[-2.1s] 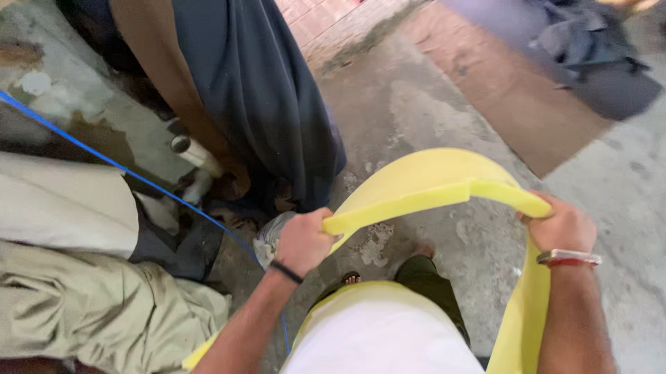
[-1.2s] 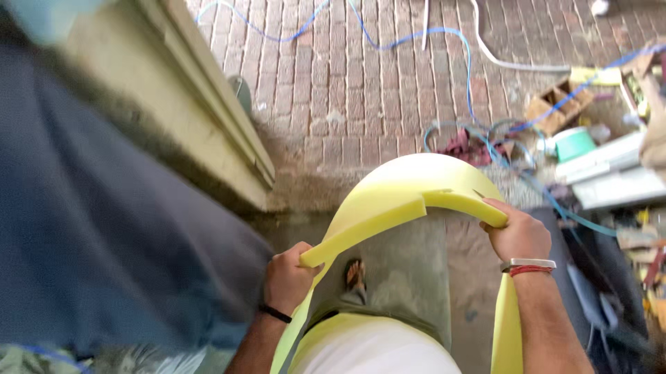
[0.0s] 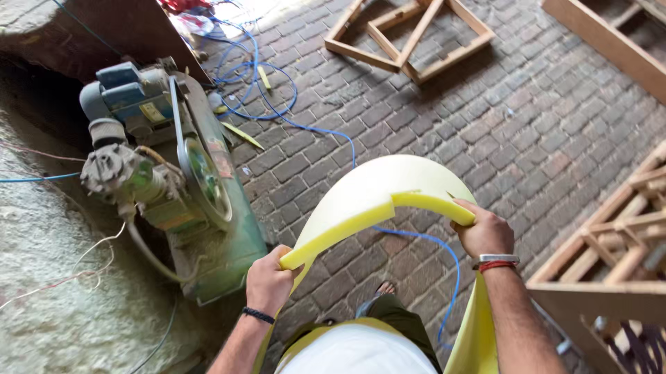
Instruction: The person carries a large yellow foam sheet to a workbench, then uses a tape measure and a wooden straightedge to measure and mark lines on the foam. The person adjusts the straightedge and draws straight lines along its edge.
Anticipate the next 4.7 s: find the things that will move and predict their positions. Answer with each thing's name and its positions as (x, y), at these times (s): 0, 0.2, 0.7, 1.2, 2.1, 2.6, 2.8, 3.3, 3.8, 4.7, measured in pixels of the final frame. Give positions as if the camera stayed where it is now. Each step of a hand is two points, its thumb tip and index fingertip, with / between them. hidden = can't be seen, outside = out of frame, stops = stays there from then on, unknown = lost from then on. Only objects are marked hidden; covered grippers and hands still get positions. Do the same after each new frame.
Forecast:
large yellow foam sheet: (390, 185) (387, 103) outside outside outside outside outside outside outside outside
left hand: (298, 263)/(295, 259) (321, 168)/(316, 167) (320, 44)/(317, 45) outside outside outside outside outside outside outside
right hand: (451, 218)/(458, 197) (446, 126)/(445, 110) outside outside outside outside outside outside outside outside

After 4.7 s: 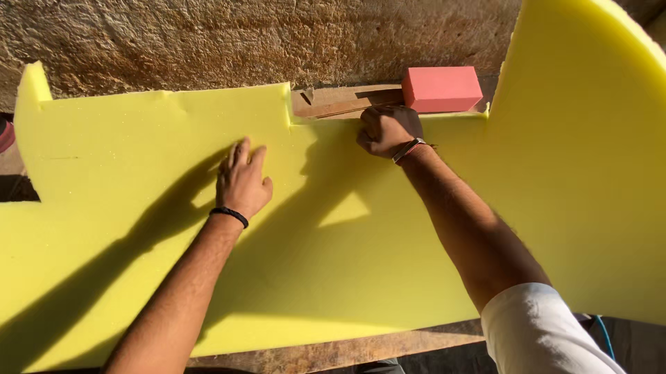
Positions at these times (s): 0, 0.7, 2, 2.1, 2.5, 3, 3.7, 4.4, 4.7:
large yellow foam sheet: (349, 223) (348, 278) (332, 237) (342, 239) (350, 222) (333, 222) (357, 219) (344, 229) (344, 212)
pink foam block: (442, 89) (434, 84) outside outside hidden hidden hidden hidden hidden
blue pneumatic staple gun with hose: hidden hidden hidden hidden hidden (544, 266) outside (658, 210) hidden
left hand: (264, 181)/(259, 151) (335, 260)/(297, 236) outside/(430, 335) outside/(454, 341) (503, 273)/(520, 246) (495, 257)/(500, 233) (479, 281)/(471, 270) (496, 307)/(481, 295) (468, 320)/(451, 310)
right hand: (363, 131)/(368, 121) (411, 98)/(401, 111) outside outside (563, 298)/(554, 283) (592, 337)/(583, 344) outside outside (625, 238)/(622, 235)

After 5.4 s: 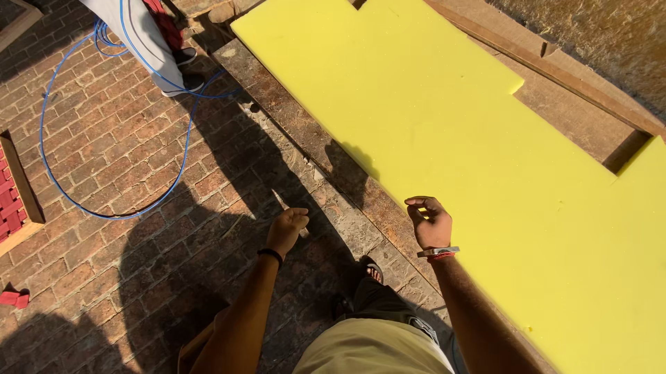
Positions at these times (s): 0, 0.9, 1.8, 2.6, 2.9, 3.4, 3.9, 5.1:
large yellow foam sheet: (484, 171) (484, 171) (475, 154) (444, 202) (430, 220) (384, 199) (426, 187) (435, 200)
large metal scissors: hidden hidden hidden (276, 7) (330, 25) (349, 20) stops
left hand: (306, 217)/(307, 212) (275, 108)/(276, 105) (327, 50)/(322, 55) (264, 34)/(270, 26) (314, 45)/(319, 40) (307, 108)/(327, 97) (277, 173)/(322, 158) (294, 171)/(329, 158)
right hand: (411, 208)/(409, 202) (344, 139)/(340, 148) (378, 111)/(382, 124) (322, 187)/(323, 192) (307, 199)/(305, 202) (327, 219)/(324, 223) (399, 262)/(398, 274) (417, 281)/(437, 318)

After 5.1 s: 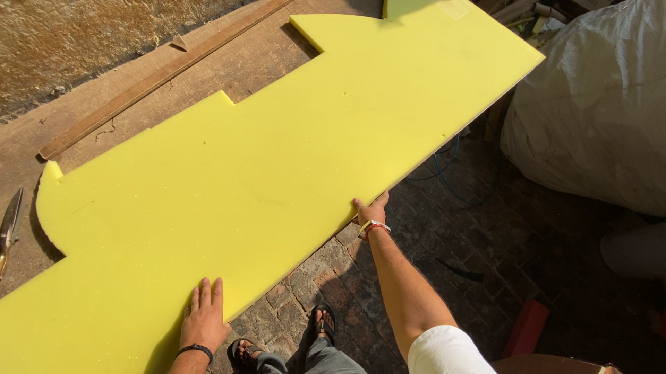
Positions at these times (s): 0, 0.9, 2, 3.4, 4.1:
large yellow foam sheet: (286, 171) (236, 176) (57, 343) outside hidden
left hand: (225, 325)/(216, 279) (195, 322)/(200, 279) outside outside unknown
right hand: (356, 199)/(385, 187) (310, 236)/(307, 215) (168, 364)/(160, 333) outside outside

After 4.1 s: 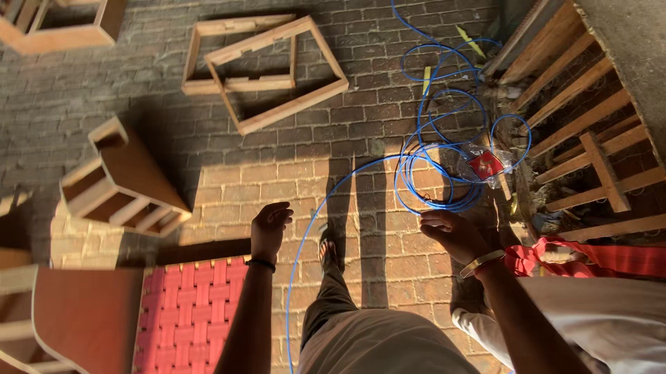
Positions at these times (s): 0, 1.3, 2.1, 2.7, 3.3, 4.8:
left hand: (289, 211)/(289, 204) outside outside outside outside outside
right hand: (424, 229)/(422, 217) outside outside outside outside outside

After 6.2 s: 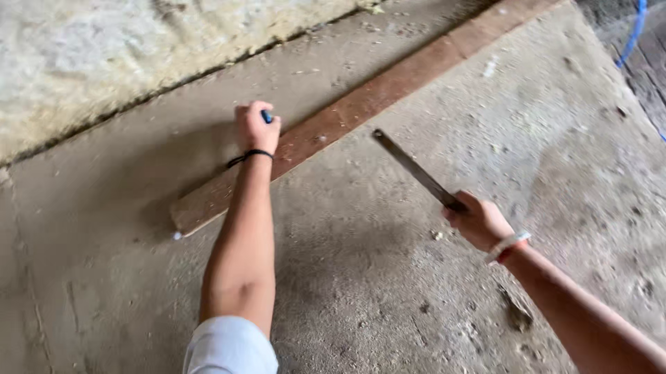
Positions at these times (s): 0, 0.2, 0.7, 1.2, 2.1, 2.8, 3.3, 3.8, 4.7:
small tape measure: (266, 116) (368, 192) outside outside outside outside outside outside outside
long flat metal blade: (419, 172) (555, 281) outside outside outside outside outside outside hidden
left hand: (279, 113)/(269, 103) (338, 170)/(347, 166) outside outside outside outside outside outside outside
right hand: (445, 212)/(450, 213) (536, 305)/(530, 302) outside outside outside outside outside outside outside

